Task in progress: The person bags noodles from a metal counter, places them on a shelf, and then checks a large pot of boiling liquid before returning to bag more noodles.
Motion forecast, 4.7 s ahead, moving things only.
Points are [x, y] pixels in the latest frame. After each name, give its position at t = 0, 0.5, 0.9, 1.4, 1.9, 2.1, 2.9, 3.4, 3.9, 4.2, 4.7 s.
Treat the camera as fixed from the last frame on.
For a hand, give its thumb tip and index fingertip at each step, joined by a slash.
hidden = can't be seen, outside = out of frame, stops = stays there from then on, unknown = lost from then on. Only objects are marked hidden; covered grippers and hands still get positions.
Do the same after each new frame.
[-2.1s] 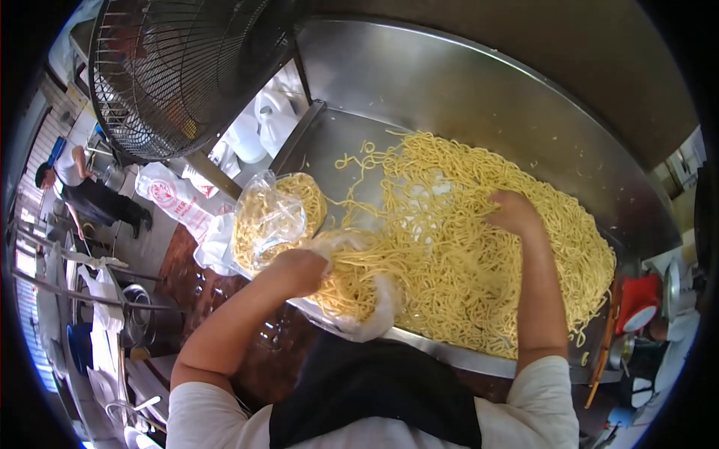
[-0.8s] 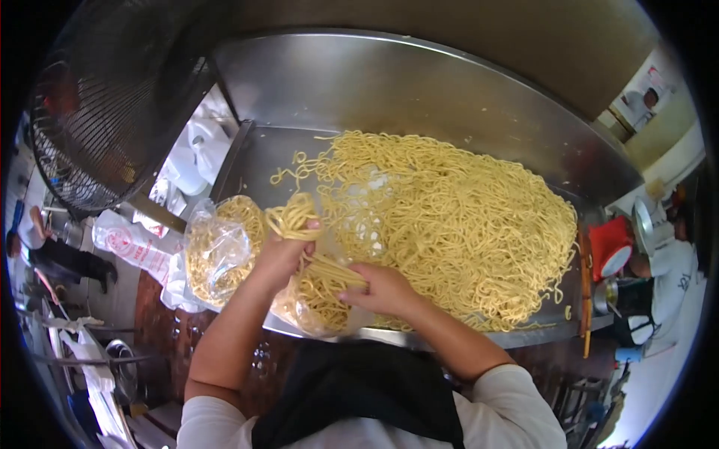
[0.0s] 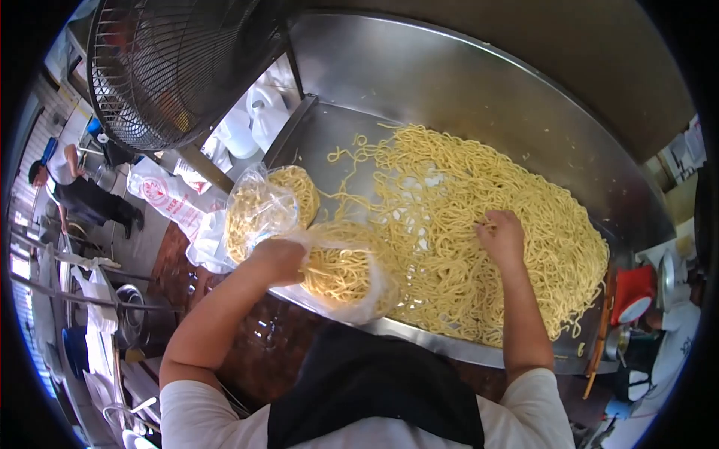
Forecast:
clear plastic bag of noodles: [340, 275] [337, 281] [360, 272] [358, 251] [382, 89] [370, 69] [390, 81] [410, 139] [365, 240] [376, 230] [343, 237]
loose yellow noodles: [489, 230] [489, 230] [489, 230] [489, 230] [489, 230] [489, 230] [481, 219] [497, 212] [509, 213] [513, 192] [485, 234]
left hand: [300, 274]/[294, 261] [314, 223]/[328, 215] [340, 272]/[355, 224] [434, 283]/[434, 278] outside/[375, 7] outside outside [344, 41]/[371, 49] [343, 252]/[335, 257] [359, 208]/[369, 194] [293, 199]/[313, 193]
right hand: [481, 220]/[492, 214] [352, 270]/[359, 264] [395, 285]/[409, 273] [416, 237]/[419, 236] [411, 257]/[412, 241] [325, 262]/[314, 246] [431, 161]/[439, 142] [477, 116]/[479, 106] [511, 105]/[511, 102] [518, 91]/[513, 88] [335, 262]/[329, 239]

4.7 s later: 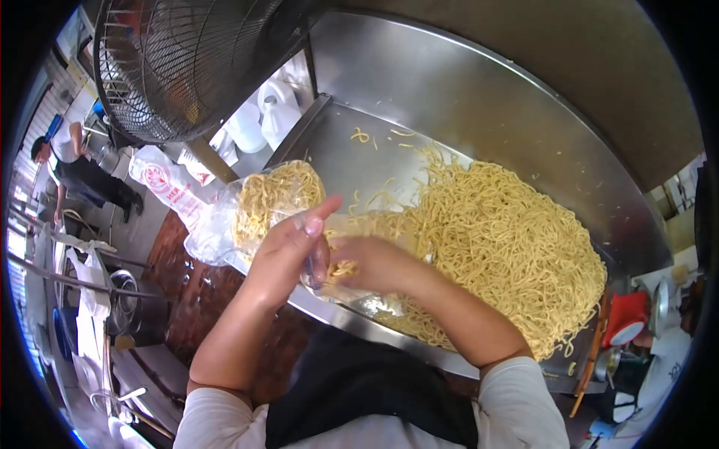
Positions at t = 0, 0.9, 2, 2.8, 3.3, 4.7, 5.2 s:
clear plastic bag of noodles: [359, 253] [332, 251] [353, 243] [350, 263] [350, 245] [371, 159] [371, 159]
left hand: [313, 212]/[329, 203] [367, 281]/[372, 231] [313, 250]/[325, 213] [300, 228]/[326, 206] [306, 167]/[332, 162] [329, 392]/[314, 373] outside
right hand: [344, 273]/[339, 248] [362, 240]/[353, 242] [325, 284]/[343, 248] [358, 248]/[344, 241] [403, 240]/[416, 221] [415, 302]/[412, 298] [304, 383]/[300, 380]

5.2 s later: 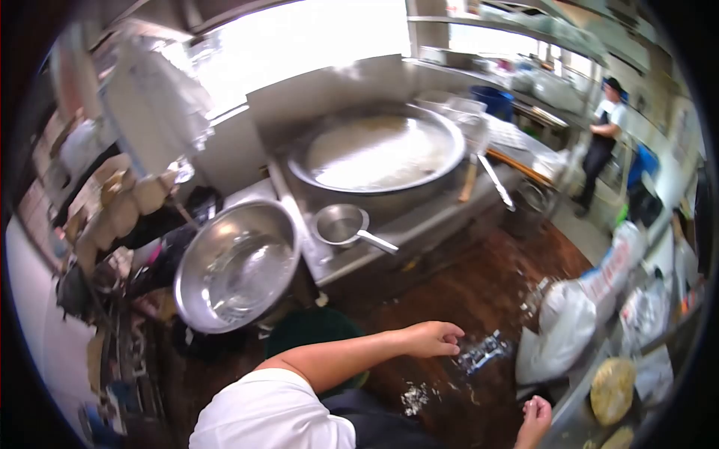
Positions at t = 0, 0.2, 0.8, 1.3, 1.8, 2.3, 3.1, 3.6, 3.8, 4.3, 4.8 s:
clear plastic bag with blue print: hidden hidden hidden [148, 119] [122, 125] [119, 131] [162, 198] [246, 278] [307, 317] [464, 420] [507, 410]
bundle of white plastic bags: [155, 101] [155, 101] [155, 101] [157, 108] [135, 114] [136, 117] [163, 123] stops
left hand: [456, 349]/[461, 332] [403, 308]/[405, 292] [163, 161]/[173, 161] [140, 164]/[145, 157] [117, 169]/[130, 153] [115, 173]/[127, 158] [188, 186]/[206, 182] [204, 244]/[242, 250] [257, 303]/[312, 309] [503, 422]/[515, 426] [542, 422]/[538, 426]
right hand: [534, 397]/[535, 394] [510, 372]/[512, 368] [372, 301]/[378, 291] [144, 188]/[133, 157] [134, 149]/[135, 135] [132, 148]/[137, 141] [162, 191]/[175, 190] [287, 312]/[306, 305] [370, 369]/[393, 361] [493, 424]/[515, 407] [533, 424]/[546, 420]

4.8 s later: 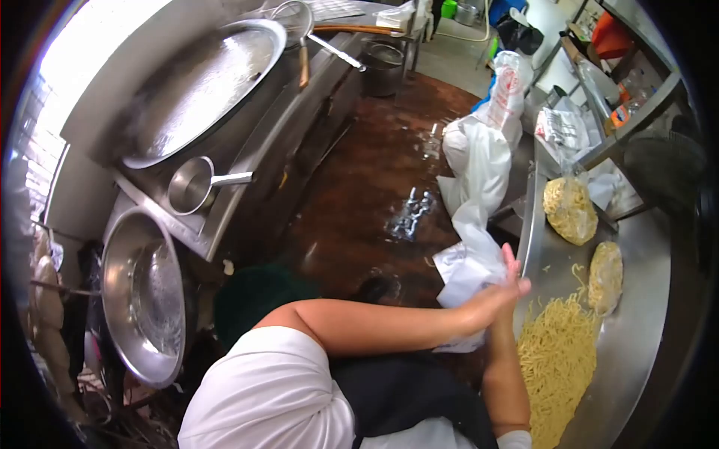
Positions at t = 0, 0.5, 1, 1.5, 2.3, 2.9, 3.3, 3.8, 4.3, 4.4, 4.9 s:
clear plastic bag with blue print: [472, 281] [470, 278] [506, 271] [480, 268] [533, 329] [537, 396] [558, 404] [530, 420] [518, 404] [521, 406] [545, 423]
loose yellow noodles: [556, 365] [556, 365] [556, 365] [556, 365] [556, 365] [556, 365] [556, 365] [556, 365] [566, 367] [575, 362] [641, 364]
left hand: [523, 287]/[518, 286] [239, 281]/[239, 281] [225, 285]/[220, 285] [250, 267]/[239, 267] [535, 260]/[539, 266] [540, 352]/[541, 346] [560, 363]/[555, 366] [539, 389]/[531, 400] [524, 371]/[515, 380] [530, 372]/[521, 381] [558, 366]/[556, 378]
right hand: [509, 281]/[520, 268] [488, 255]/[484, 261] [523, 249]/[525, 240] [514, 234]/[503, 234] [547, 385]/[541, 380] [569, 429]/[570, 424] [592, 424]/[591, 423] [554, 364]/[581, 357] [581, 361]/[585, 362] [590, 361]/[592, 361] unknown

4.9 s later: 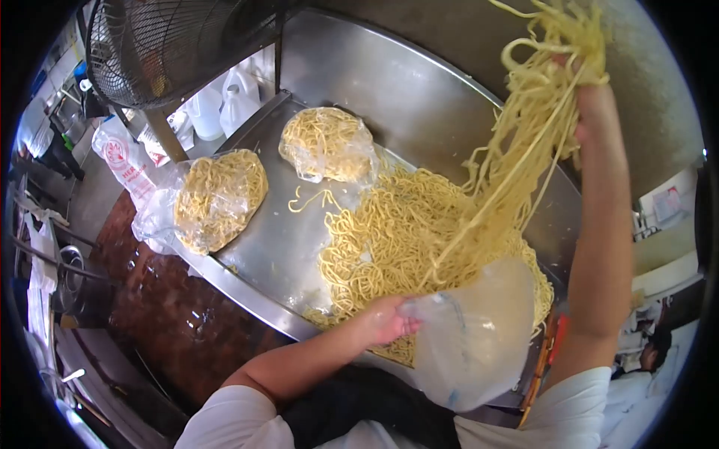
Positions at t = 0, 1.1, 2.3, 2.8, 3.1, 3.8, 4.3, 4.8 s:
clear plastic bag with blue print: [474, 335] [398, 343] [390, 360] [406, 358] [414, 359] [378, 351] [379, 322] [316, 316]
loose yellow noodles: [494, 202] [419, 251] [419, 251] [411, 252] [424, 257] [440, 265] stops
left hand: [408, 295]/[424, 297] [364, 328]/[367, 322] [361, 330]/[368, 332] [361, 347]/[365, 346] [380, 328]/[388, 335] [309, 324]/[306, 317] [430, 244]/[429, 245] [259, 302]/[259, 301]
right hand: [557, 57]/[548, 55] [402, 226]/[397, 226] [308, 208]/[307, 206] [379, 284]/[381, 260] [408, 289]/[420, 262] [448, 303]/[439, 278] [338, 335]/[327, 324] [455, 216]/[458, 190]

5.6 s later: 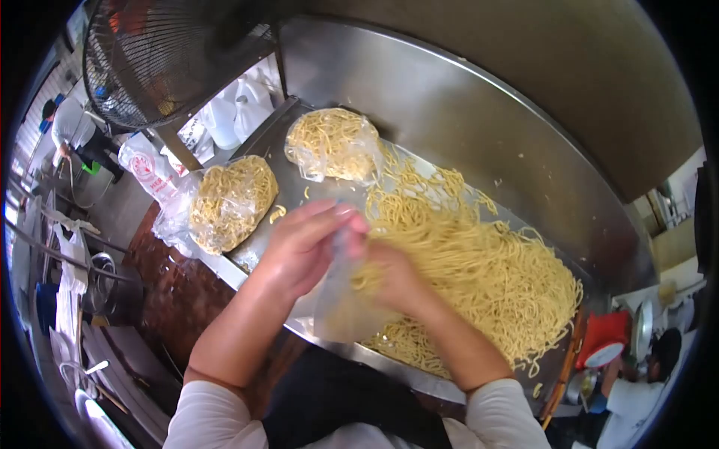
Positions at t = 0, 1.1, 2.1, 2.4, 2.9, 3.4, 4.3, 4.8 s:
clear plastic bag with blue print: [348, 297] [354, 327] [317, 318] [313, 321] [257, 301] [322, 281] [334, 307] [316, 304]
loose yellow noodles: [466, 269] [467, 277] [448, 281] [447, 279] [486, 285] [486, 285] [461, 275] [453, 279]
left hand: [340, 203]/[357, 222] [387, 307]/[412, 293] [286, 322]/[292, 315] [285, 328]/[288, 313] [423, 338]/[449, 258] [388, 303]/[395, 283] [313, 289]/[316, 283] [283, 291]/[278, 288]
right hand: [354, 280]/[356, 254] [468, 250]/[467, 234] [463, 251]/[460, 223] [320, 285]/[338, 274] [338, 290]/[343, 267] [296, 321]/[293, 303] [544, 240]/[542, 234] [380, 230]/[388, 205]

